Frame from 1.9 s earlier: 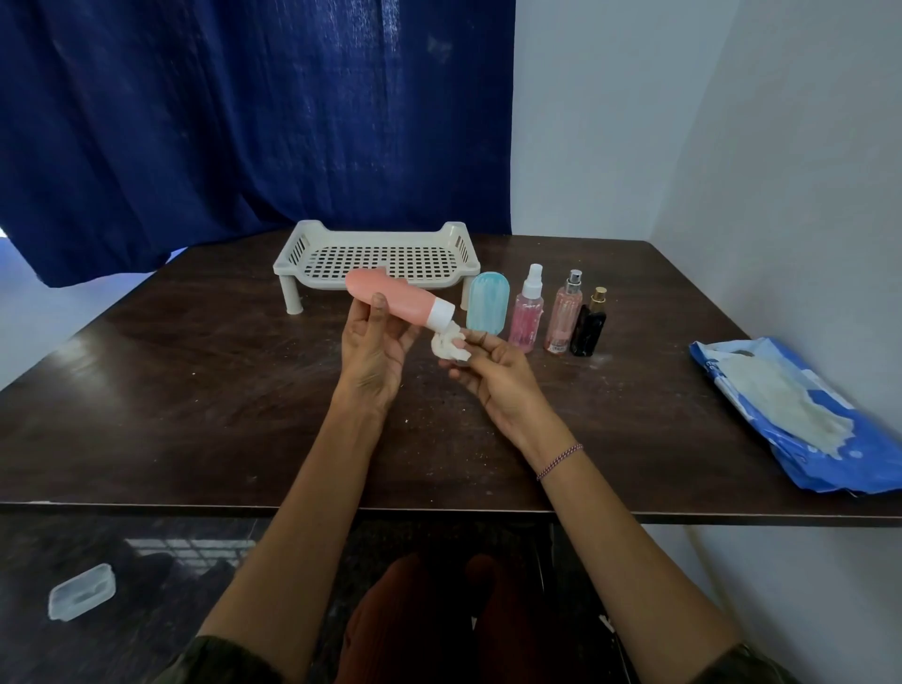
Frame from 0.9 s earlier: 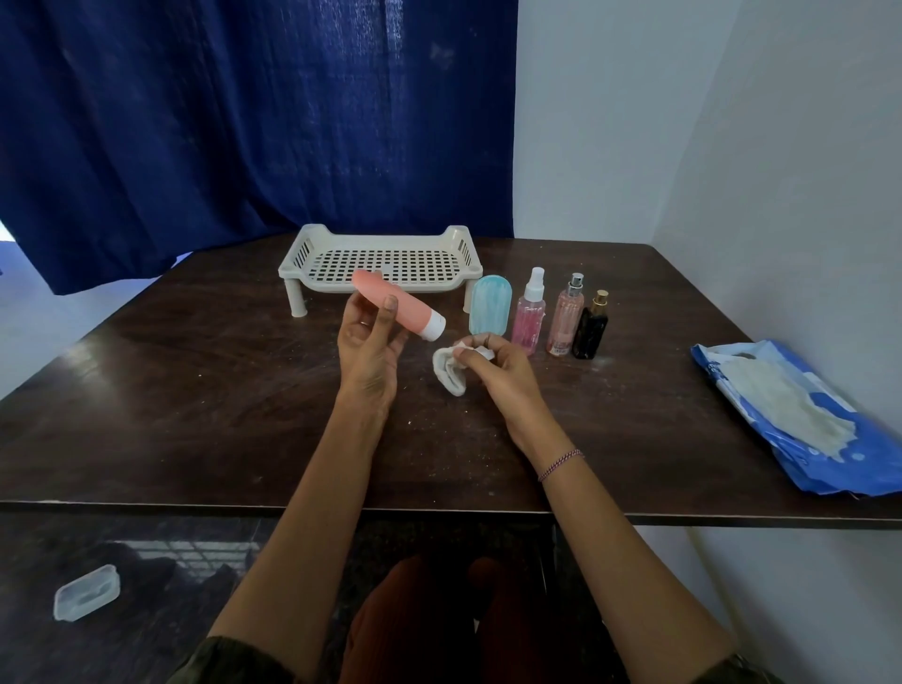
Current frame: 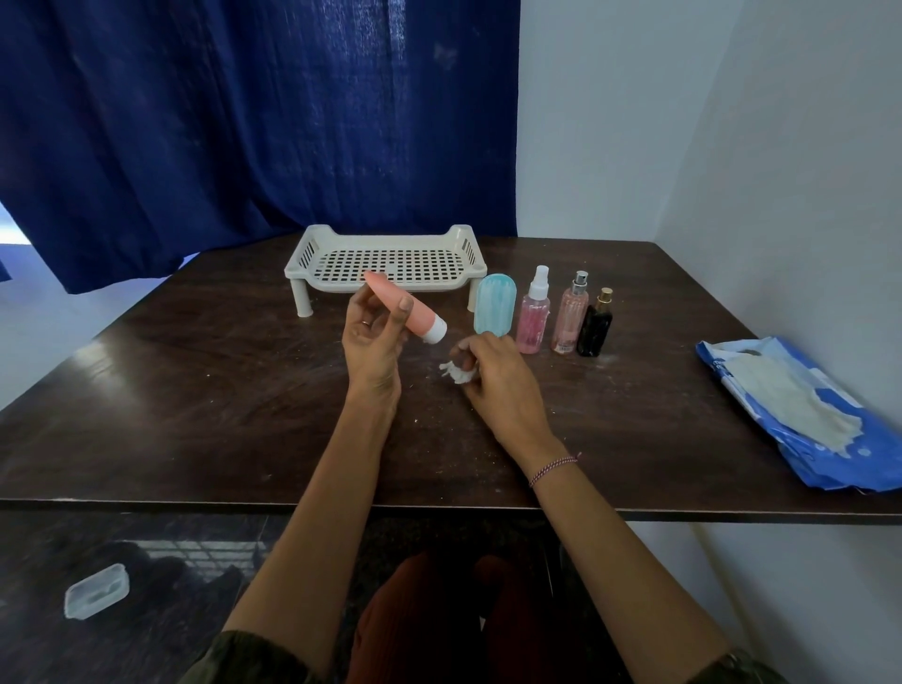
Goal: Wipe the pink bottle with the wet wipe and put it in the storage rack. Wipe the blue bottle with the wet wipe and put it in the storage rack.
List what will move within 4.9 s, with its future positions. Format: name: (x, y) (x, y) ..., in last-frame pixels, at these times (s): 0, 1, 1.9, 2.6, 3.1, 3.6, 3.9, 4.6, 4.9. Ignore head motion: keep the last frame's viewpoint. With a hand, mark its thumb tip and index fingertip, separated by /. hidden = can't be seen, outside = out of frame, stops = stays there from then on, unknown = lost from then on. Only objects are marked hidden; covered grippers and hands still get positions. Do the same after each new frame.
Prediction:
pink squeeze bottle: (406, 307) (369, 279) (316, 247) stops
blue squeeze bottle: (495, 306) (495, 306) (495, 306) (495, 306) (495, 306) (495, 306) (495, 306) (471, 308) (461, 320)
left hand: (409, 300)/(381, 280) (350, 278)/(343, 266) (278, 240)/(297, 243) (286, 242)/(274, 229) (414, 244)/(415, 246) (464, 304)/(469, 288) (466, 314)/(470, 299) (446, 311)/(452, 304) (442, 315)/(450, 287)
right hand: (457, 377)/(456, 353) (388, 297)/(396, 275) (331, 265)/(338, 254) (344, 245)/(356, 245) (439, 238)/(436, 245) (527, 322)/(511, 330) (515, 342)/(501, 337) (490, 340)/(488, 316) (473, 341)/(478, 327)

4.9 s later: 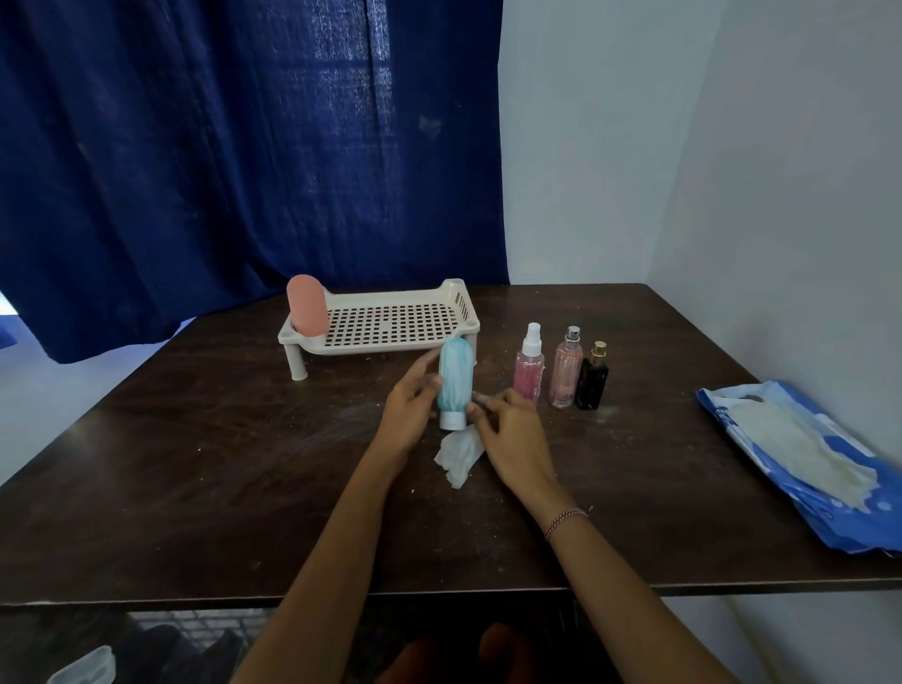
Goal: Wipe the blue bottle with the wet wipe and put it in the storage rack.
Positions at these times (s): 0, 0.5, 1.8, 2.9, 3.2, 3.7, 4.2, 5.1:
white wet wipe: (459, 454) (459, 454) (457, 359) (446, 359) (443, 367) (435, 380) (437, 408) (438, 397)
blue squeeze bottle: (455, 382) (445, 386) (443, 392) (445, 396) (445, 395) (443, 392) stops
left hand: (436, 377)/(443, 347) (432, 384)/(438, 336) (425, 365)/(443, 343) (442, 370)/(450, 344) (443, 373)/(447, 342) (432, 366)/(441, 338) (426, 360)/(429, 338) (427, 362)/(425, 340)
right hand: (469, 402)/(474, 386) (476, 408)/(476, 390) (448, 363)/(463, 336) (455, 359)/(444, 347) (449, 374)/(440, 359) (447, 385)/(436, 372) (443, 415)/(431, 396) (446, 404)/(435, 386)

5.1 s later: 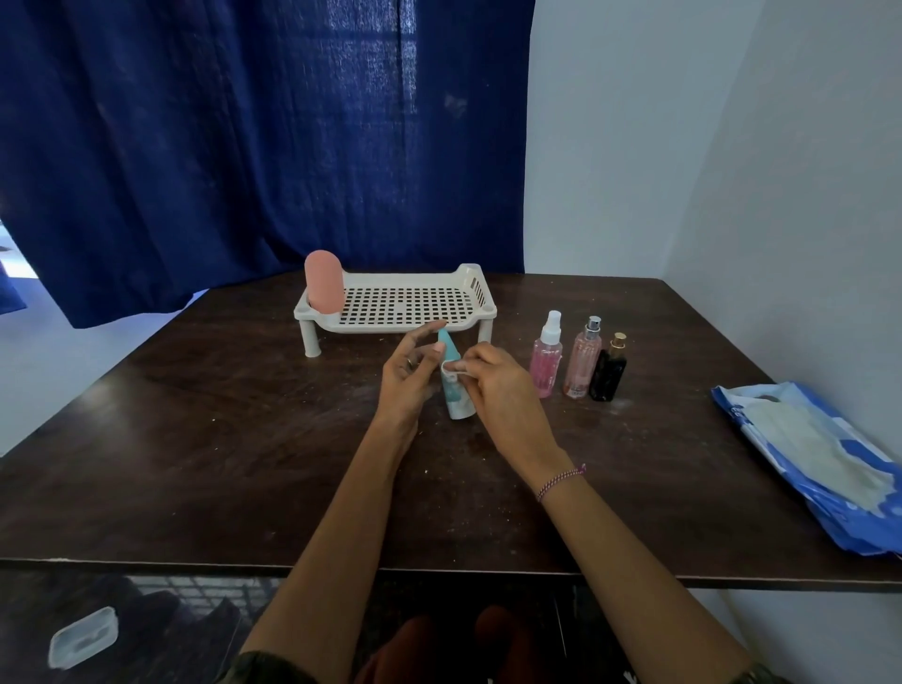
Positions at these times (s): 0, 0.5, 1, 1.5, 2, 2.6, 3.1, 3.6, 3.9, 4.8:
white wet wipe: (454, 379) (458, 397) (460, 403) (454, 391) (460, 384) (458, 384) (472, 371) (484, 371) (471, 371) (491, 366)
blue squeeze bottle: (452, 374) (448, 373) (445, 374) (445, 370) (451, 372) (454, 373) (460, 375) (471, 380) (471, 381) (477, 384)
left hand: (444, 344)/(443, 322) (441, 346)/(438, 322) (433, 347)/(432, 321) (437, 348)/(433, 320) (442, 349)/(442, 320) (447, 352)/(447, 321) (451, 354)/(457, 323) (459, 357)/(467, 328) (461, 358)/(469, 328) (468, 365)/(475, 332)
right hand: (461, 387)/(451, 368) (459, 396)/(456, 380) (468, 399)/(457, 381) (453, 399)/(452, 378) (463, 394)/(458, 368) (464, 390)/(457, 371) (474, 382)/(469, 364) (486, 369)/(483, 351) (478, 377)/(475, 357) (496, 363)/(495, 343)

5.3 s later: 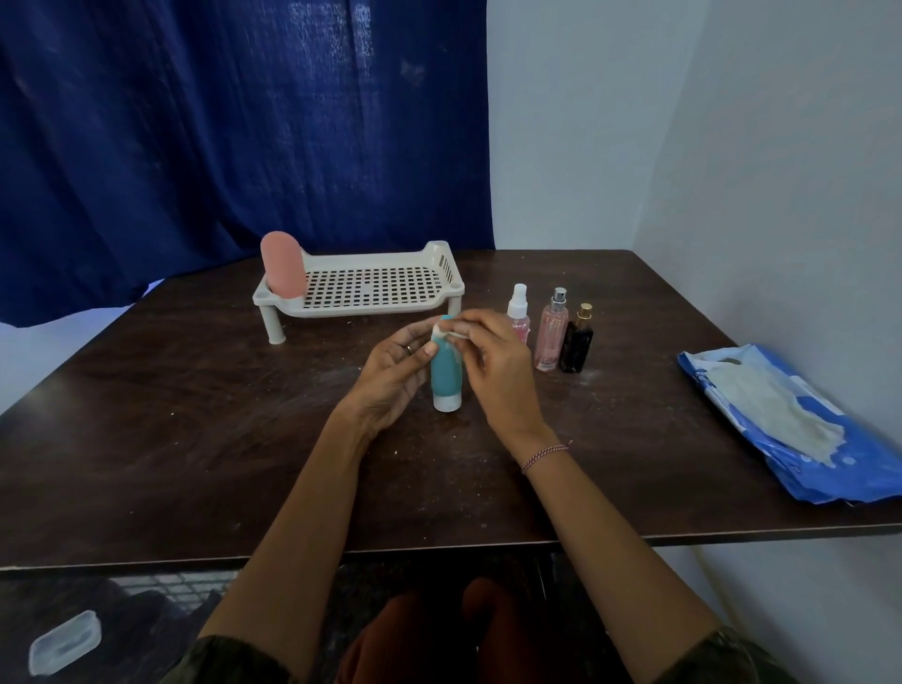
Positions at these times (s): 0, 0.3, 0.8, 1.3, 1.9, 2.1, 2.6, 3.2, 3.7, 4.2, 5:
white wet wipe: (445, 336) (458, 328) (463, 329) (454, 346) (454, 356) (455, 352) (455, 348) (454, 377) (453, 398) (468, 353) (459, 365)
left hand: (436, 348)/(446, 322) (439, 350)/(445, 325) (444, 347)/(442, 316) (426, 340)/(437, 309) (419, 332)/(432, 307) (417, 332)/(430, 307) (418, 329)/(428, 307) (415, 331)/(422, 310) (415, 332)/(421, 313) (429, 341)/(433, 321) (413, 339)/(417, 322)
right hand: (458, 338)/(449, 318) (466, 328)/(455, 308) (463, 317)/(457, 308) (456, 338)/(455, 320) (456, 350)/(452, 332) (458, 346)/(451, 330) (454, 342)/(449, 328) (450, 373)/(447, 359) (446, 393)/(446, 380) (467, 351)/(466, 336) (458, 369)/(454, 351)

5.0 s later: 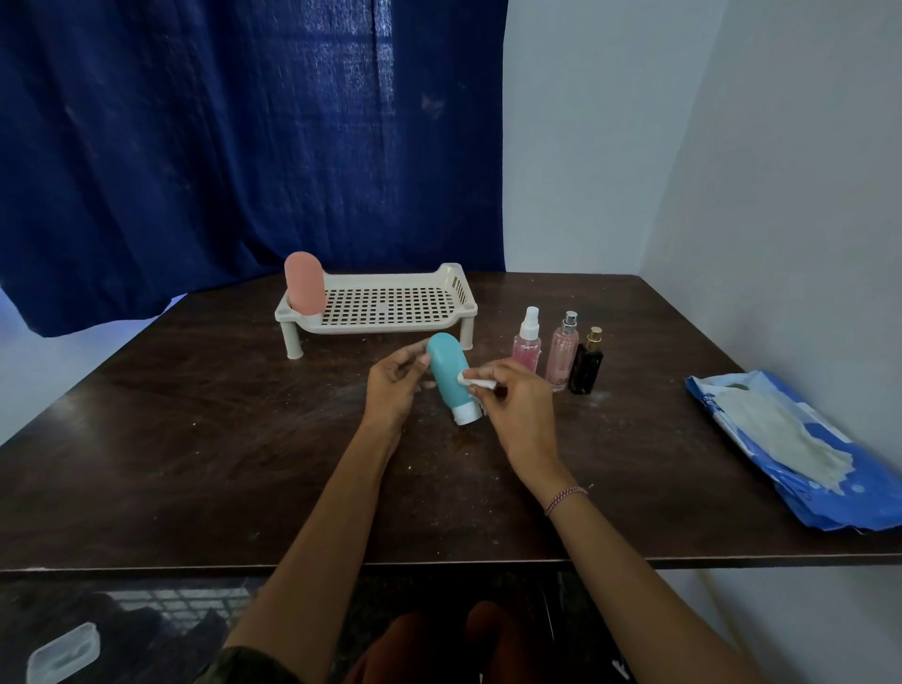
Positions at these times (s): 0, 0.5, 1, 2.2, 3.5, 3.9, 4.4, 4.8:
white wet wipe: (472, 384) (454, 392) (459, 401) (469, 396) (449, 398) (458, 387) (468, 375) (458, 374)
left hand: (427, 357)/(431, 341) (446, 358)/(435, 350) (433, 361)/(440, 350) (442, 358)/(454, 324) (446, 360)/(462, 324) (450, 362)/(465, 327) (451, 361)/(465, 326) (446, 358)/(458, 323)
right hand: (471, 387)/(468, 370) (457, 398)/(447, 382) (460, 406)/(454, 386) (470, 395)/(465, 379) (464, 402)/(451, 381) (469, 397)/(458, 376) (475, 381)/(475, 366) (470, 377)/(461, 361)

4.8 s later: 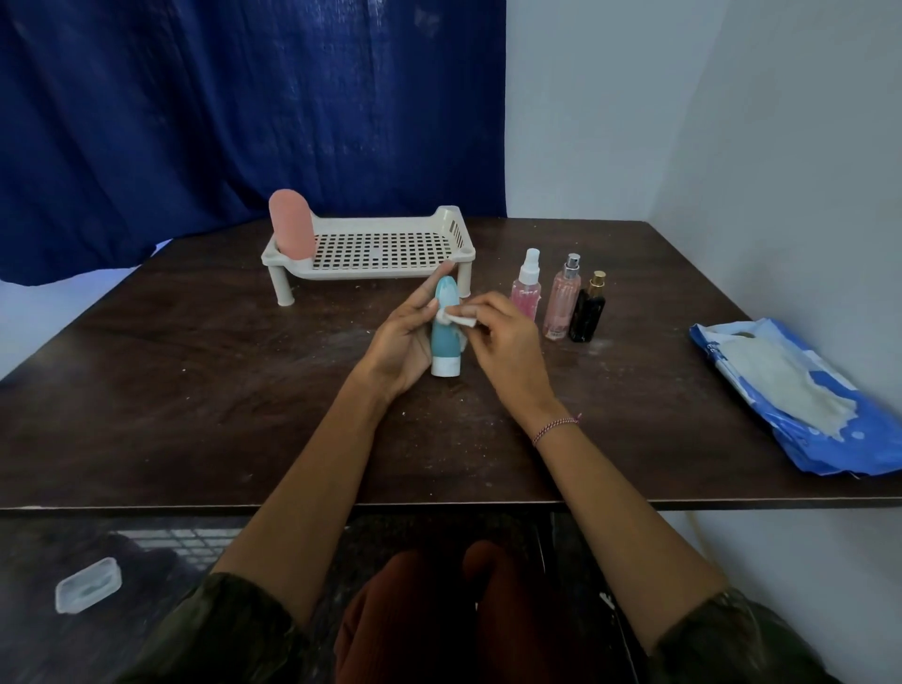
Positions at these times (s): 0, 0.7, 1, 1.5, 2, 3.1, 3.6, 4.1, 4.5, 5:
white wet wipe: (452, 319) (460, 313) (461, 311) (480, 307) (482, 302) (488, 299) (486, 298) (456, 318) (470, 307) (456, 316)
left hand: (440, 303)/(453, 266) (450, 305)/(465, 270) (451, 306)/(467, 271) (461, 316)/(470, 276) (465, 322)/(477, 286) (463, 322)/(480, 289) (461, 313)/(480, 288) (442, 298)/(466, 282) (442, 294)/(469, 282) (432, 289)/(459, 278)
right hand: (465, 322)/(456, 305) (472, 317)/(467, 298) (471, 317)/(465, 298) (487, 307)/(484, 285) (494, 303)/(488, 279) (496, 302)/(489, 277) (490, 299)/(491, 277) (467, 324)/(461, 309) (481, 308)/(478, 290) (464, 320)/(460, 301)

